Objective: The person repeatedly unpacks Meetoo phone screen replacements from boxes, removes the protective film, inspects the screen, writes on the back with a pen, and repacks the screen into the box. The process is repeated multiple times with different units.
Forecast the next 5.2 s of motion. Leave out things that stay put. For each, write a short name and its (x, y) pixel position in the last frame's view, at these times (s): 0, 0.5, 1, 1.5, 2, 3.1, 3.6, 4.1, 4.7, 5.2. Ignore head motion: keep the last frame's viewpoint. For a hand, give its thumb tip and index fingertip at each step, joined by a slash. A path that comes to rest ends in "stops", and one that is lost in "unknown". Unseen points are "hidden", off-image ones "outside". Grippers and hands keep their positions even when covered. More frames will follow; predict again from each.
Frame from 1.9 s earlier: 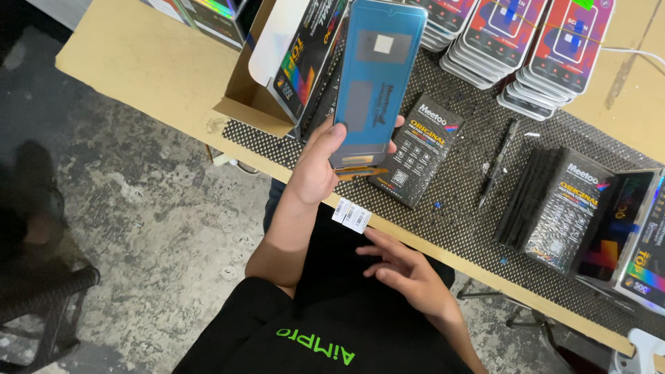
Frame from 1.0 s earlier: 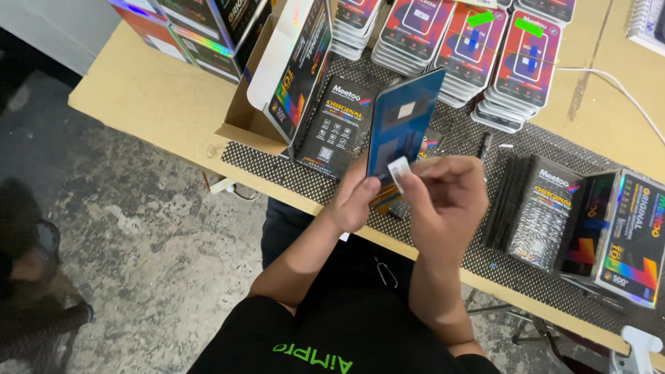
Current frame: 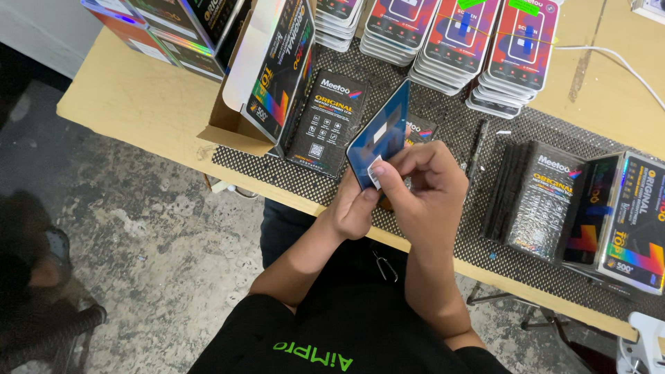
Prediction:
blue-backed phone screen: (379, 135) (415, 149) (383, 130) (364, 139) (370, 141) (337, 148) (343, 150) (371, 143) (404, 161) (412, 167)
white barcode sticker: (374, 171) (393, 170) (374, 152) (367, 158) (374, 160) (340, 168) (344, 169) (375, 155) (409, 172) (415, 176)
black pen: (476, 158) (476, 158) (476, 158) (476, 158) (477, 148) hidden hidden (424, 204) (480, 186) (455, 186)
black Meetoo bubble sleeve: (418, 135) (418, 135) (418, 135) (418, 135) (418, 135) (404, 132) (396, 142) (413, 178) (406, 152) (406, 152)
left hand: (378, 194)/(400, 148) (380, 193)/(407, 171) (387, 185)/(401, 142) (397, 182)/(393, 146) (370, 170)/(389, 167) (335, 181)/(341, 149) (338, 182)/(342, 148) (373, 170)/(378, 155) (395, 185)/(410, 175) (384, 234)/(400, 194)
right hand: (377, 169)/(407, 181) (398, 152)/(467, 139) (441, 192)/(452, 164) (445, 189)/(462, 159) (457, 186)/(484, 156) (385, 199)/(417, 139) (416, 225)/(415, 178) (426, 221)/(427, 196) (445, 212)/(454, 184) (439, 221)/(451, 200)

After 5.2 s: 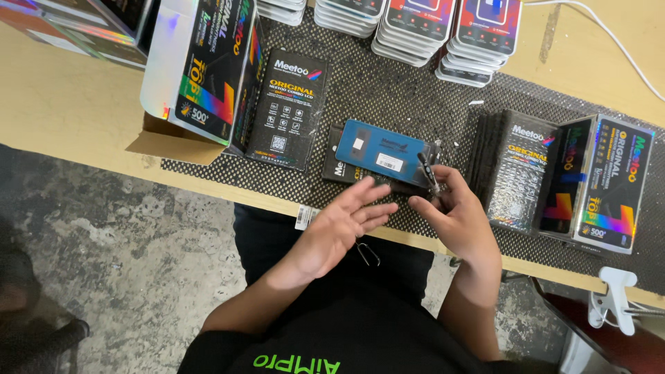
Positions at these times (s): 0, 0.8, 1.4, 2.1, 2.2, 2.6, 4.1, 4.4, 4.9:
blue-backed phone screen: (386, 154) (374, 165) stops
white barcode sticker: (390, 162) (376, 174) stops
black pen: (431, 179) (531, 209) (452, 170) (447, 170) (448, 170) (447, 172) (450, 172) (452, 151) (441, 159)
left hand: (361, 233)/(375, 187) (386, 250)/(376, 195) (397, 269)/(389, 208) (394, 272)/(393, 213) (395, 272)/(393, 213) (397, 272)/(395, 215) (397, 272)/(394, 216) (396, 272)/(393, 216) (393, 266)/(388, 209)
right hand: (418, 208)/(428, 183) (535, 197)/(462, 183) (400, 169)/(407, 164) (388, 183)/(394, 179) (387, 184)/(394, 179) (388, 183)/(394, 180) (391, 184)/(399, 189) (425, 182)/(439, 164) (438, 191)/(446, 165)

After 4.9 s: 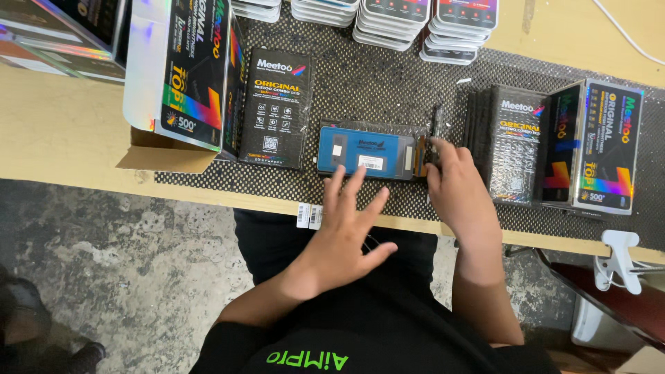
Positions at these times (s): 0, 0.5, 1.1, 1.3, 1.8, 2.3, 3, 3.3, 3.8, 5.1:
blue-backed phone screen: (368, 154) (368, 153) (423, 138) (474, 128) (509, 138) (524, 141) (556, 149) (563, 154) (552, 145) hidden
black Meetoo bubble sleeve: (372, 127) (372, 127) (372, 127) (371, 151) (364, 165) (373, 184) (373, 184) (377, 188) (405, 210) (433, 191)
left hand: (396, 251)/(386, 195) (370, 226)/(354, 172) (405, 228)/(402, 169) (392, 203)/(385, 154) (410, 191)/(400, 152) (409, 201)/(399, 176) (403, 202)/(387, 139) (413, 213)/(399, 146) (436, 233)/(438, 183) (458, 224)/(445, 162)
right hand: (433, 172)/(438, 145) (398, 186)/(403, 151) (429, 162)/(425, 139) (449, 164)/(444, 168) (473, 174)/(469, 173) (478, 175)/(478, 175) (512, 186)/(512, 174) (520, 195)/(517, 191) (497, 198)/(494, 195) (497, 226)/(483, 165)

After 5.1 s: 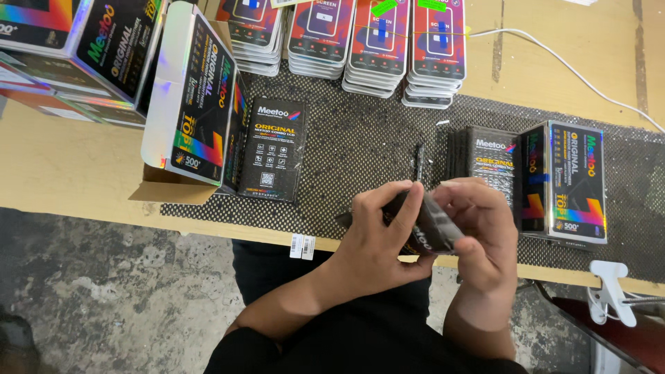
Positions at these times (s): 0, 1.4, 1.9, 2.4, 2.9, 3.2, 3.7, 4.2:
black Meetoo bubble sleeve: (410, 220) (506, 169) (469, 179) stops
black Meetoo bubble sleeve: (272, 148) (272, 148) (272, 148) (296, 166) (311, 176) (360, 206) (370, 213) (382, 219)
left hand: (439, 252)/(418, 194) (482, 252)/(489, 215) (335, 183)/(329, 155) (317, 197)/(316, 170) (324, 208)/(317, 165) (346, 231)/(353, 196) (354, 230)/(369, 205) (371, 238)/(388, 216)
right hand: (467, 251)/(454, 197) (494, 247)/(516, 209) (451, 278)/(444, 249) (370, 261)/(359, 262) (404, 242)/(390, 238) (421, 222)/(411, 225) (429, 228)/(424, 223) (408, 248)/(395, 240)

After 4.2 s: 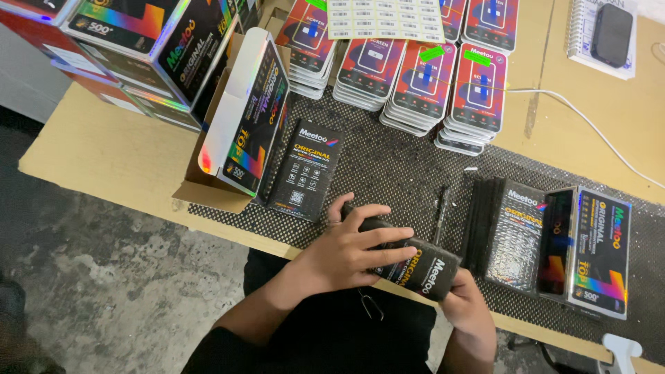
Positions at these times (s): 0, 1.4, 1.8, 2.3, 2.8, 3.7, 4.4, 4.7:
black Meetoo bubble sleeve: (403, 255) (393, 206) (387, 214) stops
blue-backed phone screen: hidden (492, 261) (470, 257) (402, 152) (381, 154) (374, 149) (361, 147) (367, 160)
left hand: (389, 272)/(412, 254) (389, 258)/(404, 226) (415, 309)/(457, 262) (391, 246)/(385, 153) (374, 230)/(360, 154) (375, 237)/(358, 166) (362, 230)/(336, 157) (360, 254)/(343, 168)
right hand: (422, 288)/(410, 277) (540, 277)/(528, 292) (519, 225)/(516, 250) (419, 276)/(390, 248) (398, 248)/(395, 262) (365, 249)/(367, 232) (364, 268)/(366, 267) (398, 271)/(388, 253)

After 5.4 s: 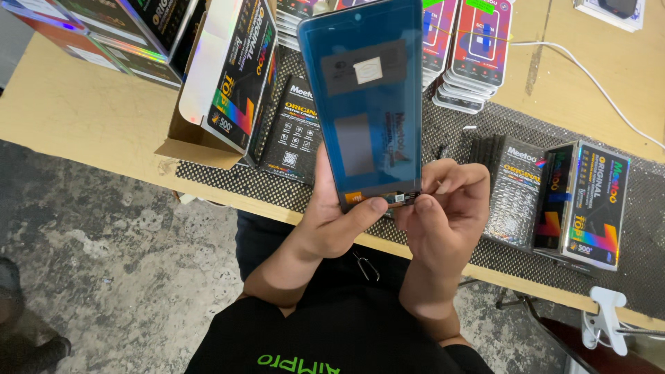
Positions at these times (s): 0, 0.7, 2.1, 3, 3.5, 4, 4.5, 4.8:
blue-backed phone screen: (366, 106) (367, 106) (375, 102) (400, 137) (432, 187) (451, 197) (425, 162) (394, 144)
left hand: (383, 213)/(354, 134) (386, 206)/(350, 124) (364, 189)/(354, 119) (377, 209)/(392, 148) (390, 241)/(421, 192) (404, 248)/(433, 200) (391, 222)/(406, 165) (377, 195)/(387, 141)
right hand: (425, 200)/(451, 196) (421, 196)/(460, 197) (398, 219)/(457, 176) (406, 247)/(412, 238) (478, 203)/(475, 200) (533, 185)/(481, 140) (476, 159)/(491, 120) (411, 234)/(425, 135)

